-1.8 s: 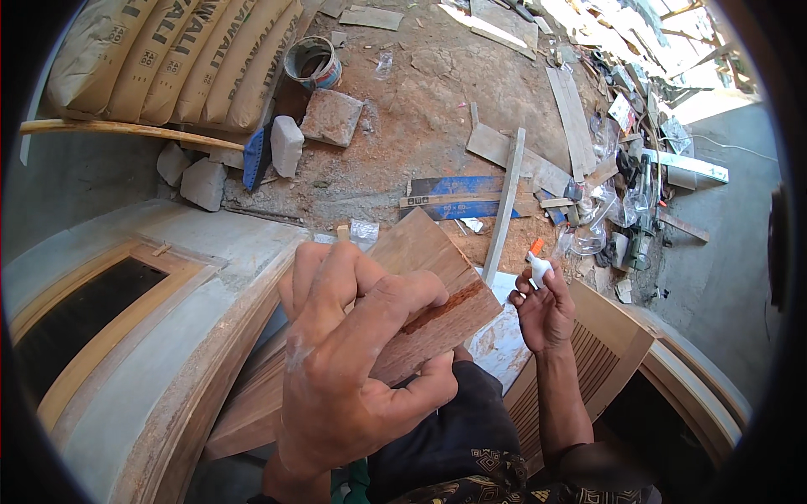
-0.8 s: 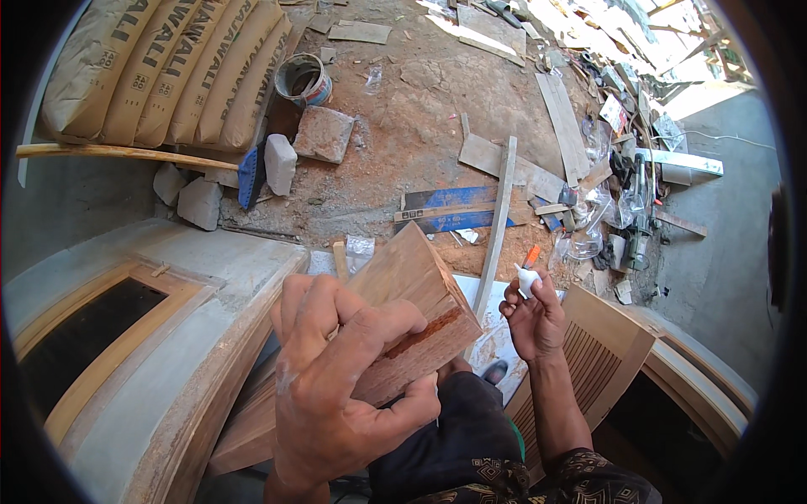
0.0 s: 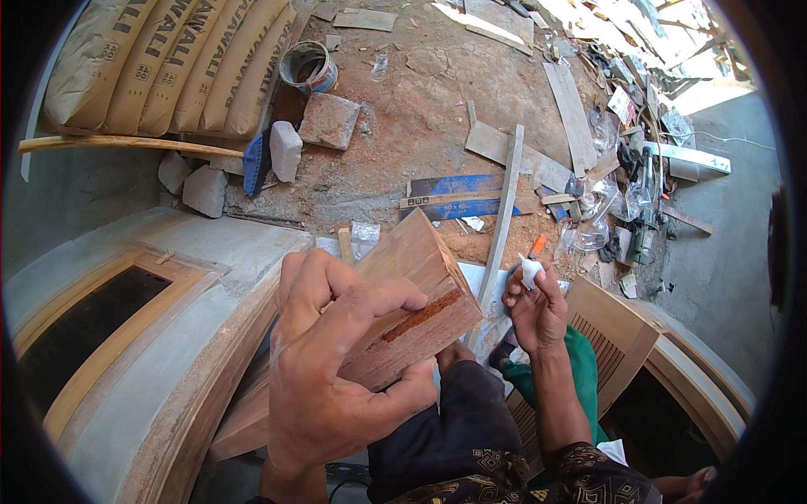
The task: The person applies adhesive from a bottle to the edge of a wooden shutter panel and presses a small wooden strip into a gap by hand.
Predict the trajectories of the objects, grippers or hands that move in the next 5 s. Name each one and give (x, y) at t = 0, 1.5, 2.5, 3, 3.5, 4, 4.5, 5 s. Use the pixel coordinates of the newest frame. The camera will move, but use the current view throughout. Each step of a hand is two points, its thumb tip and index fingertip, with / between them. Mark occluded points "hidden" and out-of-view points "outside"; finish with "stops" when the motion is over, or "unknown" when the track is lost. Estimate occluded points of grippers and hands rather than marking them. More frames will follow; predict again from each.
small white glue bottle: (531, 271) (525, 272) (527, 271) (528, 269) (566, 275) (627, 469) (571, 350) (523, 287)
left hand: (408, 367)/(404, 307) (408, 366)/(406, 303) (407, 364)/(406, 304) (404, 364)/(404, 301) (261, 355)/(250, 278) outside (378, 469)/(365, 452) (362, 442)/(353, 424)
right hand: (541, 273)/(536, 263) (537, 275)/(529, 264) (539, 273)/(533, 263) (540, 273)/(533, 261) (581, 283)/(570, 266) (639, 478)/(641, 444) (579, 374)/(575, 324) (524, 302)/(521, 266)

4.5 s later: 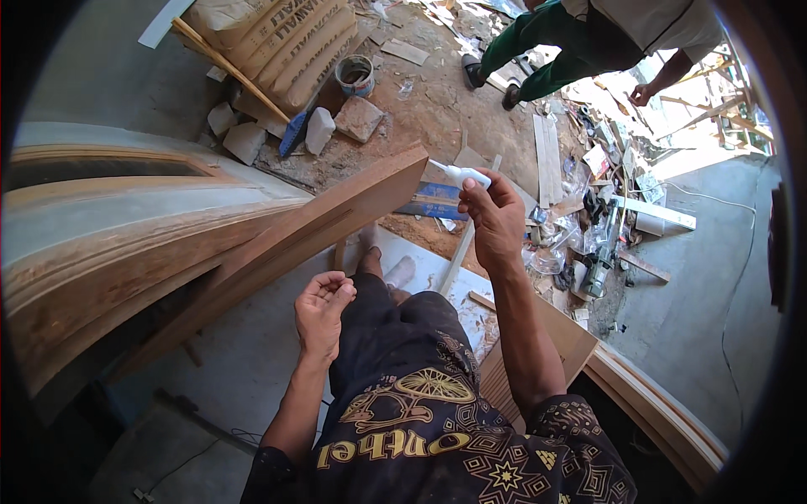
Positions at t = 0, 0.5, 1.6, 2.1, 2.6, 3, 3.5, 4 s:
small white glue bottle: (465, 176) (448, 161) (447, 161) (449, 161) (447, 162) (437, 163) (449, 160) (454, 159)
left hand: (349, 286)/(343, 274) (344, 264)/(341, 255) (347, 255)/(344, 247) (349, 253)/(347, 245) (353, 252)/(350, 244) unknown
right hand: (469, 182)/(469, 171) (447, 162)/(450, 157) (445, 161)/(450, 159) (447, 161)/(452, 158) (446, 162)/(450, 159) (435, 163)/(439, 159) (447, 161)/(452, 157) (452, 159)/(456, 157)

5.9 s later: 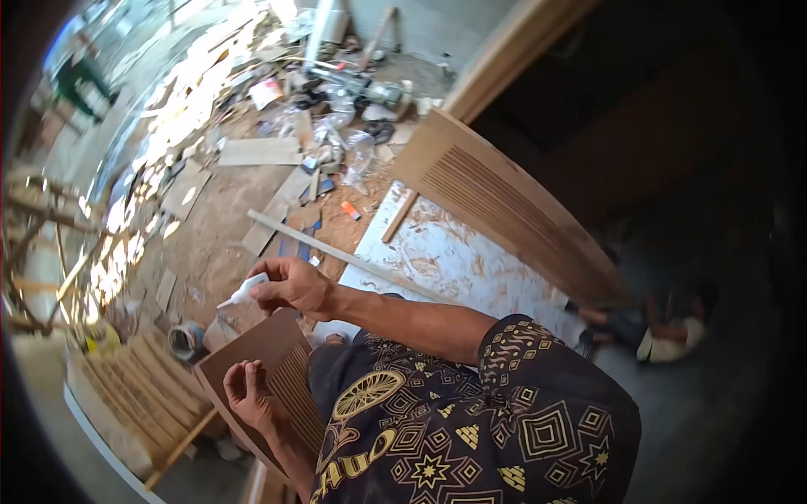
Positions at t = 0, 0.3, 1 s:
small white glue bottle: (250, 289) (377, 261) (516, 320)
left hand: (253, 362)/(241, 358) (297, 291)/(290, 281) (486, 282)/(486, 267)
right hand: (258, 281)/(253, 275) (388, 267)/(376, 252) (517, 329)/(518, 315)

